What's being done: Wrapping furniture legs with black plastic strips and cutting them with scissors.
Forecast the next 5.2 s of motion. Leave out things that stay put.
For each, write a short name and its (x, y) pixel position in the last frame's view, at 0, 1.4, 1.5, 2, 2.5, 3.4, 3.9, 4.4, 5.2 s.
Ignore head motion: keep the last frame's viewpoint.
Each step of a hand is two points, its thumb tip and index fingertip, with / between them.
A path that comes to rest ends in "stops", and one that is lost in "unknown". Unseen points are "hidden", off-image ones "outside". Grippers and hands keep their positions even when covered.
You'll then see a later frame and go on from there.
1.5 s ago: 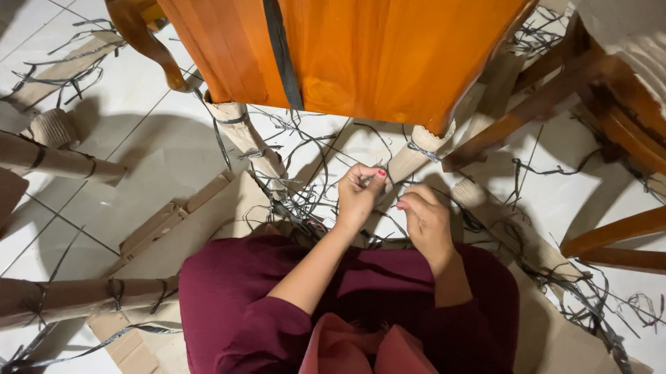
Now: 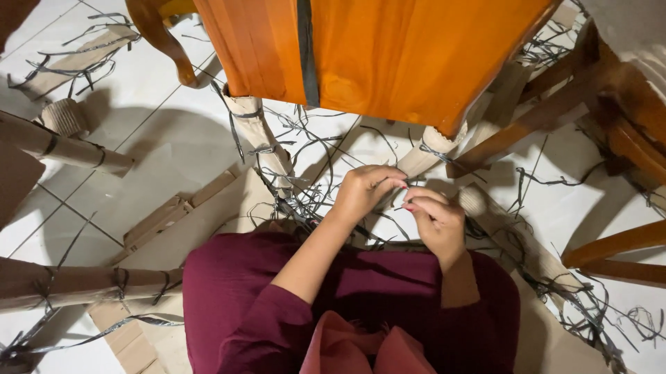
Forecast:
black plastic strip: (404, 189) (400, 179) (398, 180) (401, 177) (405, 176) (405, 181) (343, 183) hidden hidden
left hand: (402, 183)/(403, 180) (392, 187)/(386, 165) (395, 183)/(390, 170) (394, 183)/(382, 161) (394, 184)/(381, 162) (387, 177)/(367, 169) (370, 187)/(365, 173) (354, 296)/(352, 285) (351, 205)/(342, 199)
right hand: (406, 202)/(405, 208) (406, 180)/(398, 175) (403, 181)/(398, 176) (403, 180)/(399, 180) (400, 184)/(400, 182) (408, 190)/(411, 201) (397, 215)/(400, 207) (351, 232)/(359, 225) (364, 224)/(365, 216)

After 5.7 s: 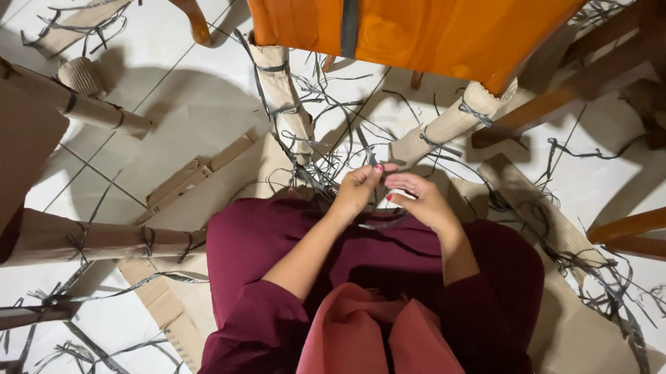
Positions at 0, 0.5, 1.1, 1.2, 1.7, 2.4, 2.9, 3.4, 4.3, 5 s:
black plastic strip: (373, 164) (389, 185) (403, 183) (404, 181) (407, 194) (411, 186) (410, 182) (413, 184) (410, 193) (410, 190)
left hand: (384, 165)/(392, 180) (392, 178)/(390, 171) (404, 183)/(410, 191) (401, 177)/(406, 197) (409, 189)/(411, 204) (406, 181)/(401, 176) (401, 179)/(403, 173) (408, 180)/(405, 172) (408, 183)/(406, 180) (403, 184)/(406, 178)
right hand: (388, 201)/(388, 177) (395, 217)/(397, 213) (408, 200)/(408, 179) (413, 195)/(409, 176) (410, 188)/(412, 187) (411, 186)/(415, 185) (415, 181)/(417, 184) (416, 178)/(417, 187) (413, 187)/(413, 180) (419, 180)/(411, 176)

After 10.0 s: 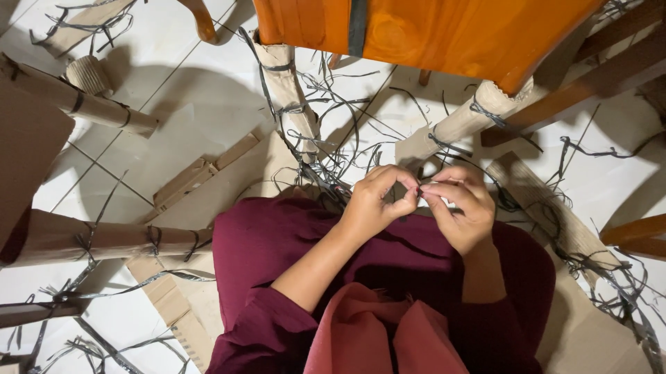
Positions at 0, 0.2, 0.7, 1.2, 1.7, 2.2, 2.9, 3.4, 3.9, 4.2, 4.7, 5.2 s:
black plastic strip: (419, 192) (420, 192) (419, 194) (420, 193) (415, 201) (410, 204) (407, 207) (405, 195) (391, 182) (422, 185) (392, 188) (380, 148)
left hand: (418, 187)/(413, 187) (417, 189)/(415, 188) (417, 191)/(414, 189) (416, 192)/(415, 190) (413, 192)/(415, 185) (412, 186)/(419, 173) (406, 186)/(419, 171) (401, 177)/(400, 157) (379, 158)/(380, 134) (401, 190)/(417, 178) (385, 158)/(397, 165) (378, 155)/(393, 144)
right hand: (421, 187)/(421, 183) (421, 186)/(423, 186) (421, 185)/(422, 186) (424, 185)/(425, 192) (425, 182)/(426, 191) (421, 181)/(422, 187) (423, 183)/(436, 165) (420, 189)/(423, 171) (421, 200)/(409, 202) (456, 184)/(449, 190) (414, 195)/(409, 179) (399, 206)/(412, 202)

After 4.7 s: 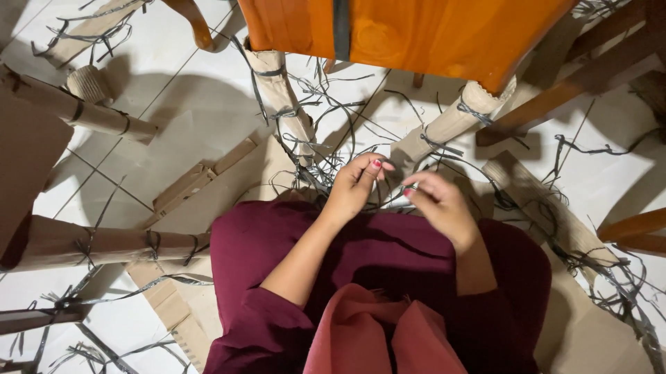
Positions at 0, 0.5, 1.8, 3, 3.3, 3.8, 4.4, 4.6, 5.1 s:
black plastic strip: (387, 190) (373, 151) (391, 231) stops
left hand: (379, 160)/(392, 167) (372, 158)/(387, 147) (398, 188)/(402, 184) (400, 218)/(402, 195) (388, 198)/(397, 187) (396, 196)/(399, 182) stops
right hand: (409, 197)/(404, 181) (397, 209)/(410, 204) (407, 199)/(402, 208) (426, 177)/(424, 175) (419, 188)/(419, 178) (413, 193)/(410, 182) (410, 189)/(408, 192) stops

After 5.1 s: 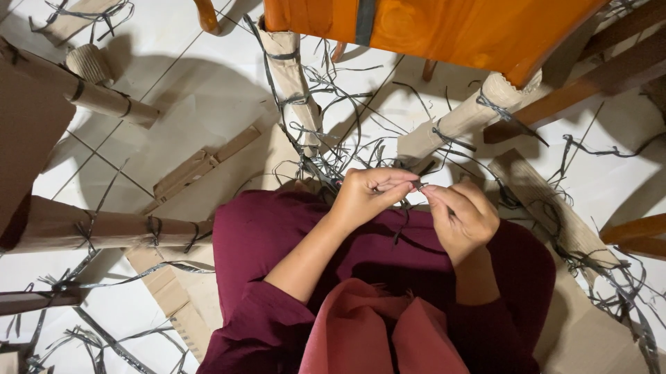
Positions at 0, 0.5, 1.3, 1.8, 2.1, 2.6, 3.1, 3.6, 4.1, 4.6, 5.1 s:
black plastic strip: (418, 185) (419, 186) (421, 186) (425, 186) (421, 186) (422, 192) (422, 191) (422, 195) (413, 201) (414, 189) (397, 186)
left hand: (408, 186)/(413, 175) (408, 186)/(413, 175) (409, 185)/(415, 176) (414, 186)/(418, 178) (417, 183)/(421, 177) (422, 192)/(422, 185) (418, 191)/(417, 190) (418, 189)/(419, 181) (416, 186)/(416, 182) (412, 176)/(413, 174) (367, 140)/(373, 141)
right hand: (427, 180)/(427, 184) (428, 181)/(428, 182) (431, 183)/(428, 184) (433, 185)/(431, 184) (428, 185)/(426, 184) (425, 186)/(425, 187) (426, 186)/(424, 186) (432, 185)/(432, 184) (421, 192)/(425, 173) (429, 181)/(428, 182) (415, 201)/(417, 193)

